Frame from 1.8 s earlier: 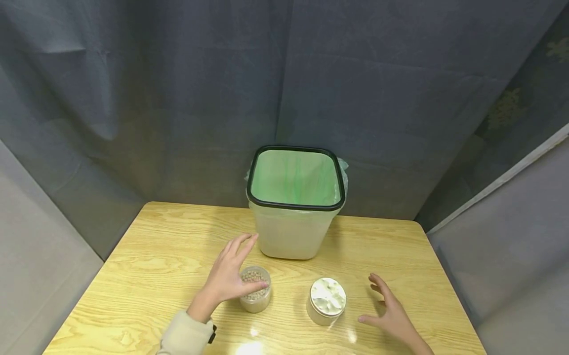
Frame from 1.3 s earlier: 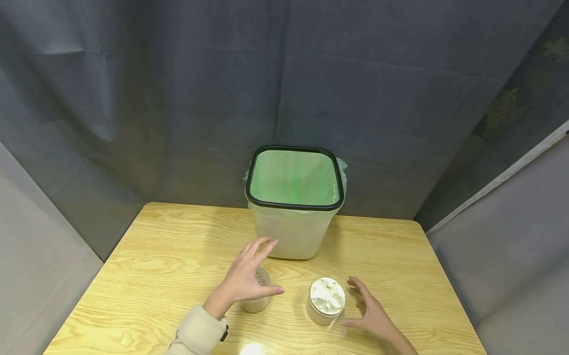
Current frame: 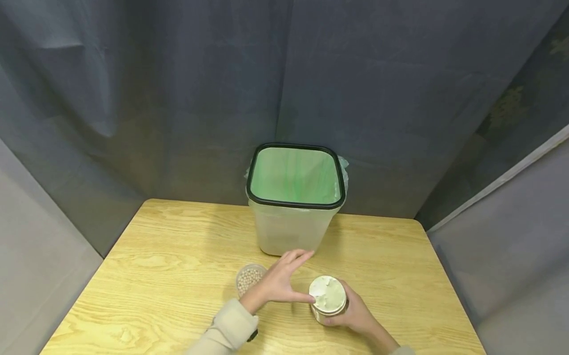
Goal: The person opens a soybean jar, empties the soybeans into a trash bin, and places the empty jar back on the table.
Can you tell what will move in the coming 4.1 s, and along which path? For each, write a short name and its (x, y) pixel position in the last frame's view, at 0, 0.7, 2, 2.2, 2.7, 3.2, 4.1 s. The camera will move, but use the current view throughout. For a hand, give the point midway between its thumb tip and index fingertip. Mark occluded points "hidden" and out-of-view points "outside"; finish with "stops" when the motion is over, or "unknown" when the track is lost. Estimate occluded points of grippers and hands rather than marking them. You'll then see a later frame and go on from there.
clear soybean jar: (328, 305) (342, 294) (336, 290) (335, 289) (333, 285) (331, 286) (338, 274)
round gold metal jar lid: (327, 294) (331, 288) (325, 281) (324, 279) (324, 276) (322, 276) (329, 266)
left hand: (322, 272) (328, 272) (339, 277) (338, 274) (337, 270) (336, 269) (334, 262)
right hand: (333, 295) (342, 290) (337, 284) (335, 282) (333, 280) (333, 281) (340, 271)

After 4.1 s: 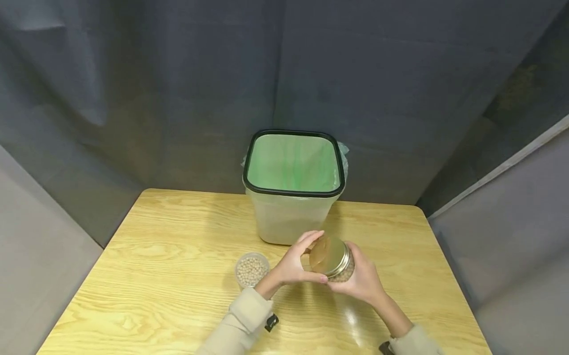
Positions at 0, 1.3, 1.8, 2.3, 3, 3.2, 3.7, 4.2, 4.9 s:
round gold metal jar lid: (328, 255) (324, 265) (326, 265) (324, 263) (326, 263) (326, 265) (326, 265) (325, 266) (324, 269)
left hand: (333, 252) (334, 262) (336, 263) (336, 261) (336, 259) (335, 264) (336, 262) (339, 266) (336, 269)

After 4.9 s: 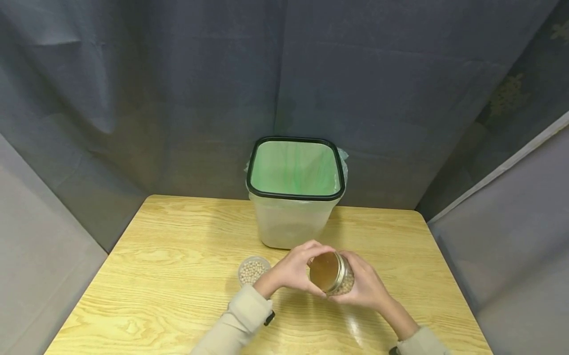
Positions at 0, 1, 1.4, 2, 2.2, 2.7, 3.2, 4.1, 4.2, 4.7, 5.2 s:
clear soybean jar: (340, 275) (341, 273) (342, 270) (349, 267) (355, 267) (368, 263) (377, 257) stops
round gold metal jar lid: (325, 271) (326, 269) (324, 262) (310, 255) (308, 259) (313, 273) (315, 281) (314, 291) stops
left hand: (337, 271) (338, 268) (337, 262) (323, 255) (321, 257) (325, 270) (325, 278) (322, 286) (322, 286) (323, 278) (325, 271)
right hand: (338, 273) (340, 270) (344, 268) (355, 268) (359, 267) (372, 262) (380, 257) stops

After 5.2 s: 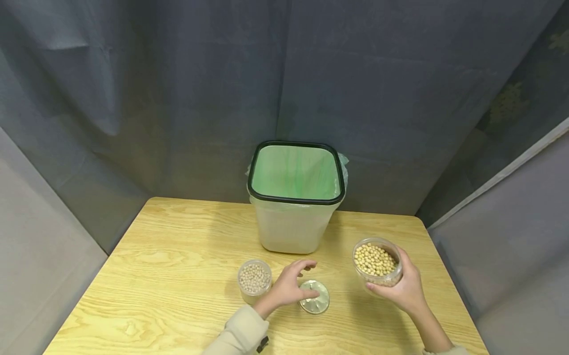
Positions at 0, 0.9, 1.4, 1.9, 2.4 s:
left hand: (325, 275) (314, 252) (301, 237) (283, 213) (264, 181)

